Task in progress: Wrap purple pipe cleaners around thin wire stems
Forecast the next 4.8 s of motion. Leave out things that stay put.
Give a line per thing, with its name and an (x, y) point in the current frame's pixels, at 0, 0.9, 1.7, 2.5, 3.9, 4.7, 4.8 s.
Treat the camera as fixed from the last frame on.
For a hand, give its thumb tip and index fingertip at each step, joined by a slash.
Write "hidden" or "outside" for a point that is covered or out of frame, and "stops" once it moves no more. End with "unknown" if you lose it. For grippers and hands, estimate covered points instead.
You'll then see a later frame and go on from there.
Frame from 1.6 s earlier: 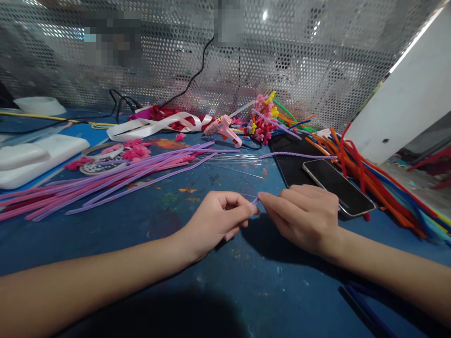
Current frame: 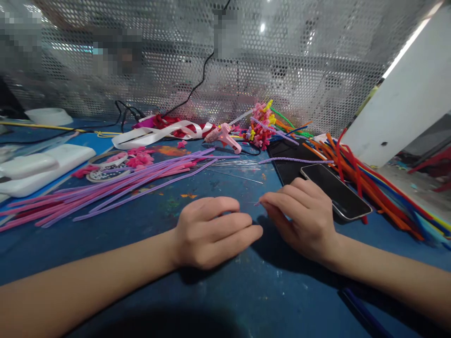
purple pipe cleaner: (257, 203) (333, 206) (328, 212) (332, 204) (338, 201) (263, 155) (262, 147)
blue-handled scissors: (361, 310) (361, 310) (361, 310) (361, 310) (361, 310) (347, 277) (346, 274)
left hand: (251, 232)/(262, 234) (258, 218)/(251, 218) (248, 220)/(247, 217) (255, 219)/(254, 221) (261, 217)/(254, 232) (246, 197)/(250, 194) (242, 194)/(246, 189)
right hand: (267, 206)/(262, 204) (263, 224)/(260, 224) (261, 216)/(259, 219) (265, 216)/(263, 218) (273, 217)/(262, 216) unknown

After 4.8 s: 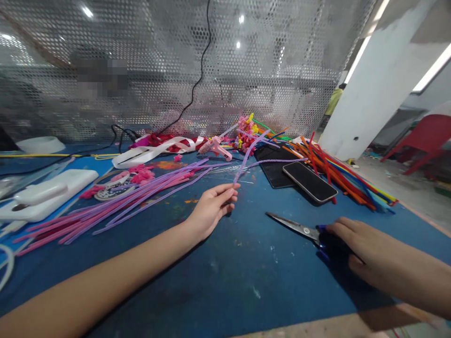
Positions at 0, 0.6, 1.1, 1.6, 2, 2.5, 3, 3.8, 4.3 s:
purple pipe cleaner: (247, 154) (238, 157) (240, 152) (232, 149) (229, 145) (257, 157) (257, 157) (256, 158) (266, 155)
blue-handled scissors: (319, 238) (318, 219) (309, 188) (272, 216) (271, 219) (265, 207) (264, 205) (264, 201) (269, 194)
left hand: (237, 191)/(240, 187) (236, 191)/(234, 190) (236, 191)/(234, 190) (229, 189)/(229, 189) (226, 190)/(227, 189) (234, 197)/(235, 199) (233, 196)/(234, 197) (234, 196)/(235, 195) (236, 197)/(238, 198)
right hand: (356, 254)/(329, 243) (303, 230)/(317, 227) (289, 197)/(286, 202) (268, 227)/(283, 224) (265, 238)/(276, 228) (246, 218)/(263, 222) (246, 217)/(265, 220) (241, 206)/(264, 222) (246, 199)/(273, 218)

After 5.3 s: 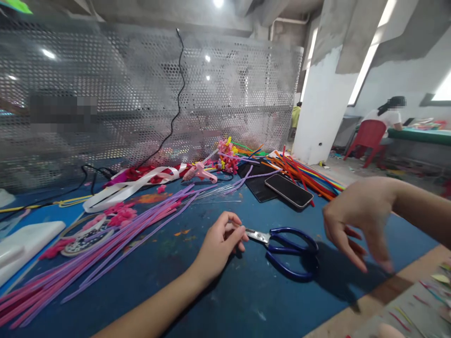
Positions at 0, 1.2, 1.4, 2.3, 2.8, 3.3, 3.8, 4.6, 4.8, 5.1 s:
purple pipe cleaner: (247, 176) hidden hidden hidden (282, 136) (305, 127) (279, 226) (285, 238) (258, 241) (257, 241)
thin wire stem: (224, 201) (224, 201) (224, 201) (224, 201) (224, 201) (231, 198) (237, 196) hidden hidden hidden
left hand: (245, 226)/(240, 227) (249, 233)/(247, 236) (249, 239)/(249, 242) (184, 208)/(189, 212) (204, 205)/(209, 203) (232, 195)/(233, 198) (236, 193)/(235, 192) (242, 195)/(242, 189) (243, 195)/(246, 195) (244, 197)/(247, 196)
right hand: (363, 271)/(350, 269) (257, 176)/(255, 177) (248, 173)/(246, 175) (216, 184)/(214, 186) (266, 161)/(266, 166) (263, 170)/(264, 171) (252, 192)/(245, 192) (246, 197)/(246, 202) stops

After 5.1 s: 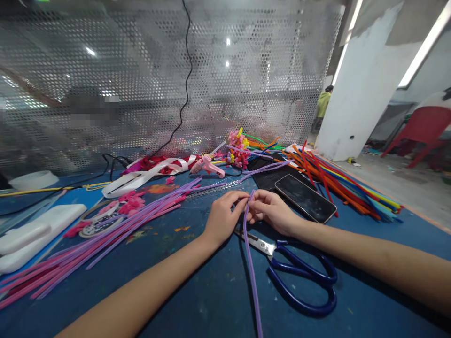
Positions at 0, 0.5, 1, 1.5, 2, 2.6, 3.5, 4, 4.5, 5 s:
purple pipe cleaner: (252, 268) (260, 263) (274, 256) (276, 261) (275, 259) (288, 265) (297, 265) (299, 262) (300, 265) (300, 267)
thin wire stem: hidden hidden (248, 192) (247, 178) (296, 199) (301, 206) (296, 198) (294, 193) (295, 197) (296, 200)
left hand: (247, 200)/(251, 199) (249, 203)/(256, 197) (241, 194)/(245, 192) (239, 189)/(239, 188) (248, 200)/(248, 202) (244, 206)/(245, 204) (245, 213)/(246, 213) (246, 208)/(245, 207) (247, 207)/(247, 209) (241, 209)/(249, 207)
right hand: (248, 202)/(252, 204) (251, 202)/(254, 199) (255, 197)/(258, 194) (254, 208)/(255, 208) (253, 205)/(253, 206) (251, 208)/(253, 211) (250, 208)/(250, 213) (250, 209)/(248, 211) (251, 207)/(249, 209) (252, 204)/(251, 208)

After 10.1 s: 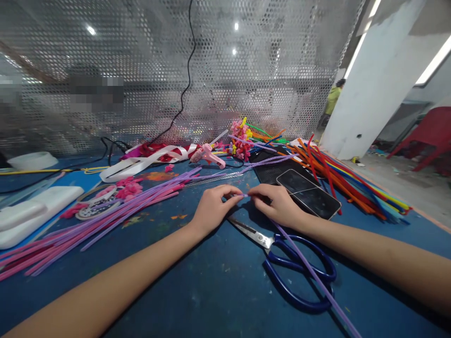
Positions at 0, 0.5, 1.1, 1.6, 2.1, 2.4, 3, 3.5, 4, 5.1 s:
purple pipe cleaner: (306, 263) (309, 265) (303, 267) (323, 253) (322, 253) (322, 254) (329, 250) (337, 252) (301, 263) (206, 180)
thin wire stem: (296, 192) (294, 193) (296, 192) (295, 191) (294, 191) (294, 192) (296, 191) (289, 182) (285, 171) (265, 173)
left hand: (243, 197)/(244, 197) (243, 197)/(244, 199) (242, 198)/(243, 200) (243, 199)/(244, 201) (244, 201)/(246, 204) (244, 201)/(245, 203) (242, 198)/(244, 197) (242, 205)/(238, 207) (242, 202)/(239, 212) (242, 200)/(243, 211)

